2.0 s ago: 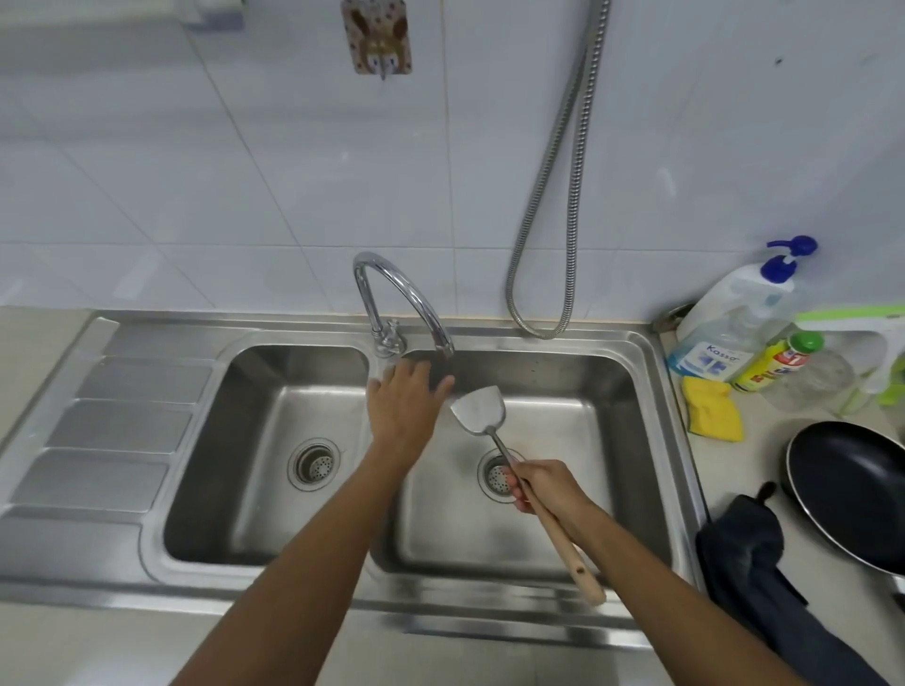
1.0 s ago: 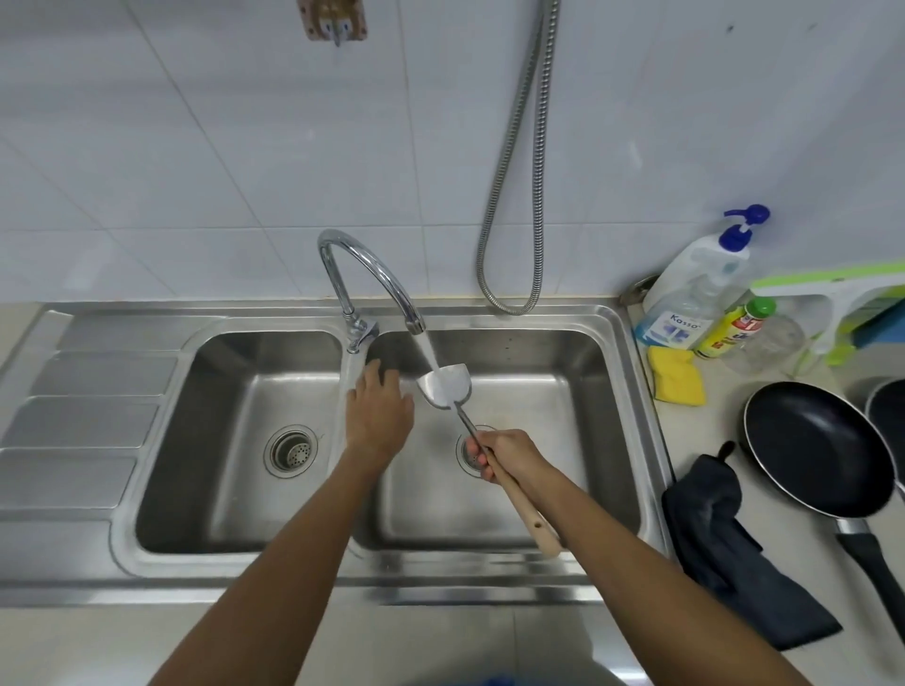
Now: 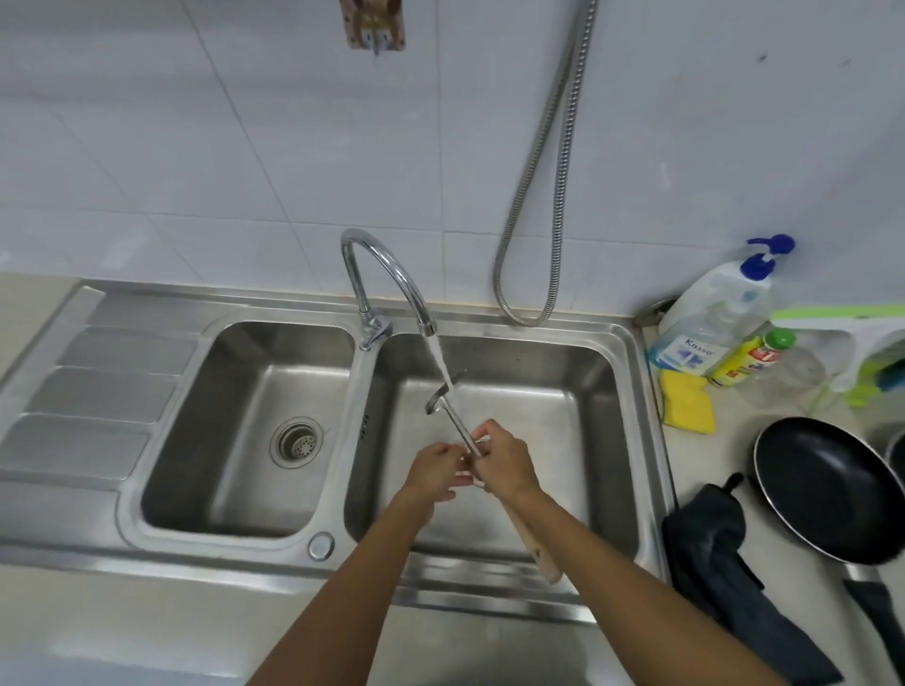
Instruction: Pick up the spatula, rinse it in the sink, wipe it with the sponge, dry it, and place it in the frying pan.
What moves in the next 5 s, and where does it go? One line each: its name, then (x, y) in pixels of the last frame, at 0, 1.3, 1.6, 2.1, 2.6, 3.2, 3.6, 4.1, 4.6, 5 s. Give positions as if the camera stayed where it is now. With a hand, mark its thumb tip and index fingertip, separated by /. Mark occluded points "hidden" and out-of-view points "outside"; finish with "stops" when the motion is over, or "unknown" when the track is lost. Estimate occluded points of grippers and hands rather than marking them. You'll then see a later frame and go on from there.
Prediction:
metal spatula with wooden handle: (485, 467) (525, 458) (524, 448) (506, 453) (527, 493) (578, 524) (514, 517) (474, 514) (450, 487) (459, 484)
dark grey cloth: (733, 590) (733, 590) (733, 590) (733, 590) (733, 590) (716, 582) (544, 489) (501, 431) (536, 391) (517, 412)
left hand: (461, 448)/(471, 456) (385, 311)/(375, 310) (389, 302)/(381, 300) (503, 437)/(520, 478) (534, 482)/(547, 489) (589, 510)/(593, 515) (520, 485)/(529, 504) (471, 487)/(484, 501) (468, 468)/(462, 462) (483, 475)/(461, 478)
right hand: (473, 458)/(472, 446) (520, 444)/(505, 450) (519, 433)/(505, 439) (507, 432)/(497, 450) (610, 500)/(613, 478) (704, 580)/(714, 544) (537, 476)/(534, 448) (498, 428)/(503, 411) (548, 359)/(553, 362) (531, 388)/(535, 383)

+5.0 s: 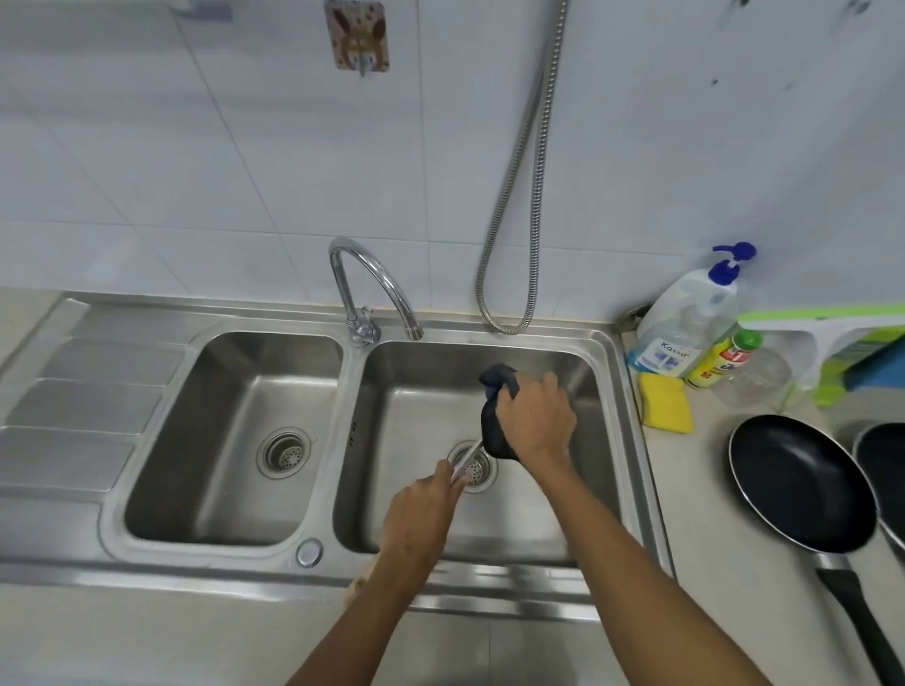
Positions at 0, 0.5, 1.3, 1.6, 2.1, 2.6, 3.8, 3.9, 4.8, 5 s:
metal spatula with wooden handle: (445, 485) (446, 484) (473, 480) (472, 491) (494, 493) (478, 499) (465, 486) (473, 487) (476, 491) (476, 471)
dark grey cloth: (501, 413) (467, 424) (543, 398) (505, 424) (522, 426) (575, 394) (520, 416) (521, 411) (557, 390) (557, 390)
left hand: (468, 475)/(447, 479) (450, 481)/(445, 463) (492, 469)/(473, 468) (484, 461)/(486, 474) (495, 458)/(514, 483) (481, 473)/(502, 483) (469, 453)/(489, 460) (476, 452)/(501, 460) (503, 487)/(494, 462) (498, 476)/(483, 446)
right hand: (512, 389)/(516, 385) (456, 450)/(458, 444) (545, 363)/(549, 367) (505, 411)/(503, 409) (522, 423)/(522, 402) (587, 377)/(598, 374) (518, 401)/(526, 390) (510, 405)/(515, 396) (560, 358)/(560, 355) (564, 359)/(566, 354)

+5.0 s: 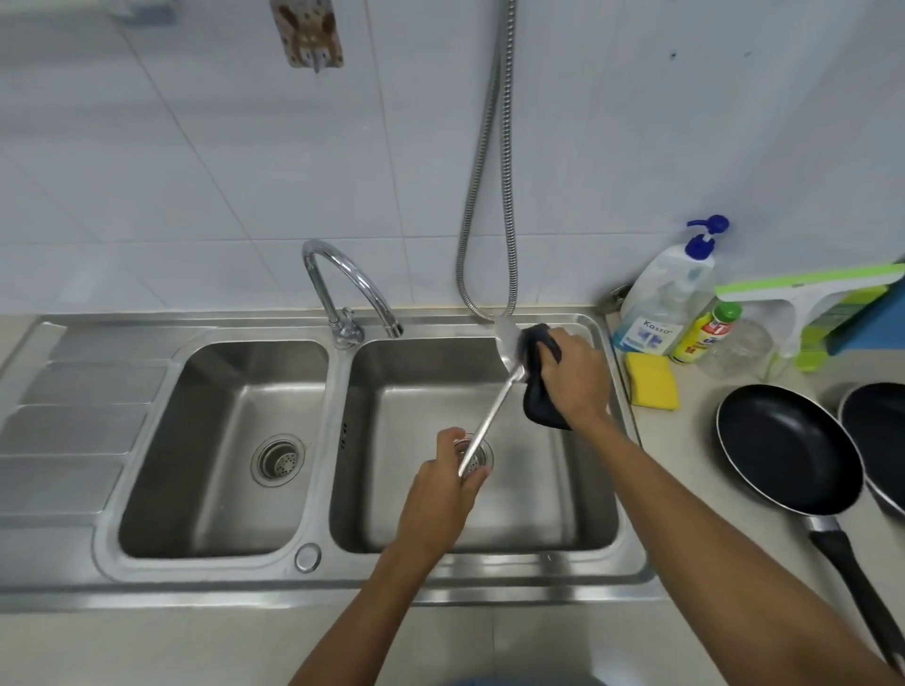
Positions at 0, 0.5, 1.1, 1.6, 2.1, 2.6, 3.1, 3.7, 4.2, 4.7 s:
metal spatula with wooden handle: (464, 464) (439, 450) (487, 452) (522, 484) outside outside outside outside outside outside
dark grey cloth: (540, 376) (558, 420) (719, 529) (719, 529) (719, 529) (719, 529) hidden hidden hidden hidden
left hand: (486, 467)/(469, 438) (455, 425)/(445, 425) (497, 435)/(501, 440) (534, 472)/(497, 432) outside/(867, 527) outside outside outside outside outside
right hand: (545, 345)/(546, 340) (571, 396)/(574, 384) (615, 486)/(640, 464) (532, 557)/(539, 497) outside outside outside outside outside outside

